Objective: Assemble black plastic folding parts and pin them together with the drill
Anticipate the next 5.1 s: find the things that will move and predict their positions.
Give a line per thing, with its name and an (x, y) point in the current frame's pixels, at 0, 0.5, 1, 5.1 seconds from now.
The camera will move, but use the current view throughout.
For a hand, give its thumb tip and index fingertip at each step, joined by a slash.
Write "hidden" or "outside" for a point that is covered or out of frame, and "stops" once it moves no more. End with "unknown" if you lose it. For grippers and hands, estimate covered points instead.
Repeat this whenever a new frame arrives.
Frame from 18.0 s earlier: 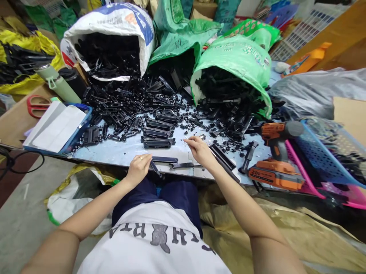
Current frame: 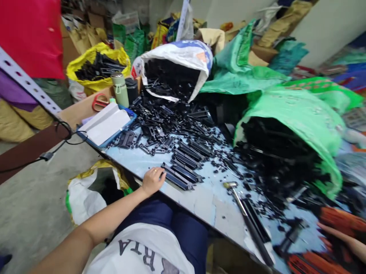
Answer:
orange and black cordless drill: (346, 242) outside (255, 153) (251, 158)
left hand: (163, 173)/(164, 172) (207, 177)/(198, 156) (219, 170)/(208, 150) (200, 157)/(202, 150)

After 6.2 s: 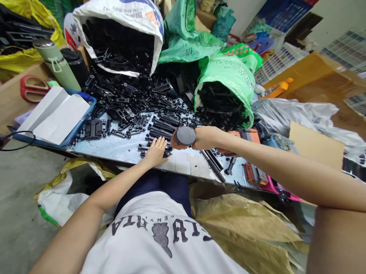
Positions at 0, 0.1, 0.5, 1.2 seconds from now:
orange and black cordless drill: (209, 140) (210, 140) (212, 158) hidden
left hand: (169, 159)/(166, 141) (168, 159)/(166, 141) (169, 159)/(168, 141) (171, 157)/(169, 155)
right hand: (194, 146)/(195, 143) (193, 148)/(193, 144) (201, 164)/(197, 158) unknown

